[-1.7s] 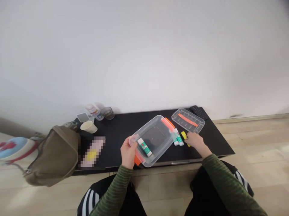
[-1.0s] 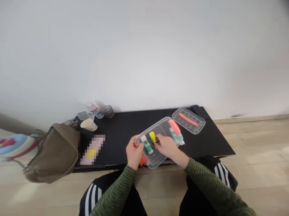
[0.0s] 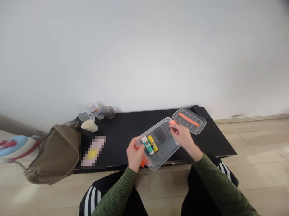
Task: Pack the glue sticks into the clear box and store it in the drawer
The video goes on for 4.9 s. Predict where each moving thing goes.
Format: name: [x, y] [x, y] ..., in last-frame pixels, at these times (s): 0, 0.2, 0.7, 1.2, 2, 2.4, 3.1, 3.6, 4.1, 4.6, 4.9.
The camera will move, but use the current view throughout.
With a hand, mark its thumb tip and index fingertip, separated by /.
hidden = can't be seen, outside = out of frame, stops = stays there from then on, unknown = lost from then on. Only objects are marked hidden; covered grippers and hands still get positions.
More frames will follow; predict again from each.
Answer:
clear plastic box with orange latches: [159, 143] [158, 142] [156, 142] [157, 143] [159, 146] [161, 147] [161, 147] [159, 146] [156, 139] [168, 137] [171, 135]
yellow glue stick: [153, 143] [153, 143] [151, 145] [151, 146] [154, 145] [155, 144] [154, 144] [153, 144] [152, 144] [165, 143] [170, 140]
green and white glue stick: [148, 146] [147, 145] [146, 147] [146, 148] [147, 147] [148, 148] [148, 148] [147, 147] [146, 145] [159, 144] [161, 141]
green and white glue stick: [181, 138] [181, 138] [181, 139] [182, 135] [157, 140] [158, 141] [157, 141] [156, 141] [155, 140] [168, 140] [172, 135]
green and white glue stick: [176, 137] [176, 137] [176, 137] [176, 137] [176, 137] [176, 137] [176, 137] [176, 137] [180, 138] [181, 125] [173, 133]
yellow glue stick cap: [150, 139] [149, 138] [148, 140] [148, 141] [151, 140] [152, 139] [151, 140] [150, 140] [149, 139] [162, 138] [168, 135]
left hand: [143, 145]/[143, 138] [142, 145]/[142, 137] [140, 144]/[139, 137] [140, 144]/[140, 137] [142, 147]/[143, 139] [143, 149]/[144, 141] [144, 149]/[145, 141] [142, 146]/[143, 139] [140, 138]/[140, 133] [153, 133]/[154, 128] [155, 131]/[157, 126]
right hand: [172, 130]/[169, 128] [185, 126]/[183, 125] [181, 137]/[182, 134] [181, 137]/[184, 136] [159, 146]/[160, 142] [159, 144]/[161, 141] [160, 144]/[159, 142] [187, 124]/[186, 122] [176, 135]/[180, 134] [181, 129]/[181, 126] [175, 137]/[174, 135]

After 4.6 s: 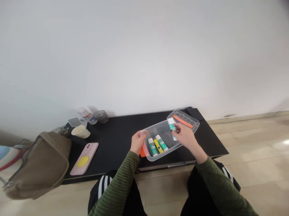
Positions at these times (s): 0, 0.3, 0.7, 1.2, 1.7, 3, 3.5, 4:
clear lid with orange handle: [183, 122] [183, 122] [183, 122] [183, 122] [183, 120] [168, 135] stops
yellow glue stick: [158, 146] [164, 143] [161, 142] [159, 143] stops
green and white glue stick: [162, 143] [165, 138] [165, 139] [162, 140] stops
green and white glue stick: [173, 128] [167, 136] [169, 136] [168, 138] [172, 137] [172, 139] stops
yellow glue stick cap: [156, 142] [161, 138] [160, 137] [157, 138] [158, 138] hidden hidden hidden
left hand: [147, 136]/[148, 132] [148, 135]/[151, 129] [150, 133]/[151, 129] [146, 129]/[143, 126] [148, 140]/[144, 132] [146, 134]/[146, 129] [149, 134]/[146, 129] unknown
right hand: [174, 131]/[174, 128] [169, 140]/[169, 138] [171, 139]/[168, 139] [189, 122]/[188, 122] [190, 133]/[189, 134] [181, 117]/[181, 118] [175, 117]/[175, 117] [175, 118]/[174, 118]

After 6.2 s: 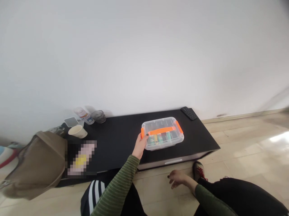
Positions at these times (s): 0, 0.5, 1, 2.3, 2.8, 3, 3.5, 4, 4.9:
clear plastic box with orange latches: [162, 135] [161, 139] [159, 141] [163, 192] [158, 179] [158, 177] [157, 170] hidden hidden
clear lid with orange handle: [162, 131] [161, 134] [159, 136] [163, 186] [158, 173] [159, 174] [157, 163] hidden hidden
yellow glue stick: [156, 139] [155, 145] [153, 147] [160, 200] hidden hidden hidden hidden hidden
green and white glue stick: [152, 140] [150, 145] [149, 148] [154, 202] hidden hidden hidden hidden hidden
green and white glue stick: [160, 139] [159, 143] [157, 145] [165, 196] hidden hidden hidden hidden hidden
green and white glue stick: [168, 136] [169, 140] [165, 143] [172, 192] hidden hidden hidden hidden hidden
white drawer with handle: [173, 161] [174, 163] [176, 171] [193, 215] [193, 215] [193, 215] [182, 189] [176, 163] [174, 163]
left hand: [149, 134]/[148, 132] [147, 140]/[146, 136] [145, 142]/[144, 138] [146, 192]/[143, 184] [158, 198]/[159, 190] outside [169, 193]/[173, 196] [158, 174]/[159, 165] [144, 175]/[142, 152]
right hand: [168, 178]/[169, 176] [172, 160]/[176, 162] [173, 169]/[177, 171] unknown

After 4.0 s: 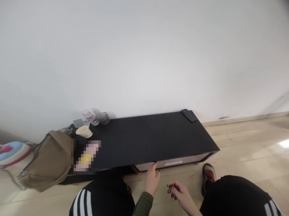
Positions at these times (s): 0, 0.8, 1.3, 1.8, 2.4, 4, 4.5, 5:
clear plastic box with orange latches: hidden hidden hidden hidden hidden [183, 181] [167, 140] [160, 136]
clear lid with orange handle: hidden hidden hidden hidden hidden [182, 173] [167, 135] [160, 132]
yellow glue stick: hidden hidden hidden hidden hidden [173, 177] [162, 141] [153, 139]
green and white glue stick: hidden hidden hidden hidden hidden [168, 178] [158, 142] [149, 139]
green and white glue stick: hidden hidden hidden hidden hidden [179, 177] [166, 141] [157, 139]
green and white glue stick: hidden hidden hidden hidden hidden [186, 176] [170, 141] [161, 138]
left hand: [158, 174]/[158, 165] [142, 171]/[141, 151] [157, 171]/[158, 159] [157, 173]/[156, 158] [158, 175]/[157, 159] unknown
right hand: [169, 188]/[167, 188] [185, 162]/[180, 145] [171, 165]/[171, 166] [173, 163]/[176, 164] [174, 168]/[178, 169] [201, 171]/[198, 166] [181, 136]/[180, 135] [174, 130]/[172, 132]

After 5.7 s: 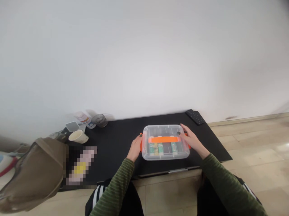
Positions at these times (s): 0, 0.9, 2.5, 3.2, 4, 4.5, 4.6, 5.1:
clear plastic box with orange latches: [165, 144] [143, 135] [138, 142] [129, 138] stops
clear lid with orange handle: [165, 140] [193, 125] [190, 129] stops
yellow glue stick: [156, 148] [146, 137] [137, 150] [131, 145] stops
green and white glue stick: [152, 148] [142, 138] [132, 152] [126, 147] stops
green and white glue stick: [161, 148] [149, 136] [141, 140] [158, 147] [168, 147] [174, 139] [174, 139] hidden
green and white glue stick: [174, 146] [153, 134] [144, 136] [158, 139] [167, 141] [175, 136] [175, 135] [178, 137]
white glue stick cap: hidden hidden hidden [157, 138] [154, 142] [160, 140] [162, 140] [168, 137]
yellow glue stick cap: hidden [145, 135] [136, 148] [129, 143] stops
left hand: [143, 135]/[145, 141] [125, 138]/[127, 143] [147, 156]/[146, 154] [141, 148]/[144, 141] [155, 143]/[154, 143] [170, 151]/[170, 143] [169, 150]/[170, 141] [160, 144]/[166, 136]
right hand: [180, 133]/[180, 125] [211, 127]/[220, 121] [143, 145]/[145, 142] [161, 145]/[159, 138] [171, 144]/[169, 140] [174, 141]/[177, 136] [174, 140]/[178, 135] [167, 144]/[167, 137]

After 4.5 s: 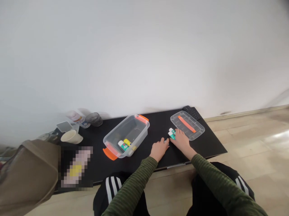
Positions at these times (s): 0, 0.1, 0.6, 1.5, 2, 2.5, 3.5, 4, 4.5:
clear plastic box with orange latches: [126, 137] [126, 137] [126, 137] [134, 142] [143, 142] [136, 141] [132, 136] stops
yellow glue stick: [129, 143] [129, 143] [129, 143] [132, 149] [134, 141] [136, 135] [164, 147] [166, 143] [180, 129]
green and white glue stick: [124, 146] [124, 146] [124, 146] [128, 152] [133, 145] [136, 139] [167, 154] [169, 150] [176, 133]
green and white glue stick: [173, 132] [173, 131] [176, 133] [179, 133] [179, 133] [179, 133] [179, 133] [179, 133] hidden
white glue stick cap: [159, 137] [160, 136] [166, 134] hidden hidden [167, 132] stops
yellow glue stick cap: [126, 141] [126, 141] [126, 141] [131, 147] [133, 140] [135, 135] [161, 146] [161, 142] [165, 138]
left hand: [168, 147]/[168, 140] [167, 146]/[168, 137] [158, 140]/[164, 133] [143, 154]/[148, 147] [158, 161]/[158, 153] [144, 157]/[152, 147] [162, 147]/[163, 147] [162, 142]/[163, 144] [164, 142]/[164, 136]
right hand: [172, 138]/[176, 132] [172, 136]/[176, 131] [166, 141]/[166, 133] [161, 128]/[159, 122] [132, 151]/[133, 147] [135, 138]/[136, 131] [169, 149]/[166, 146] [173, 150]/[171, 144] [178, 135]/[180, 130]

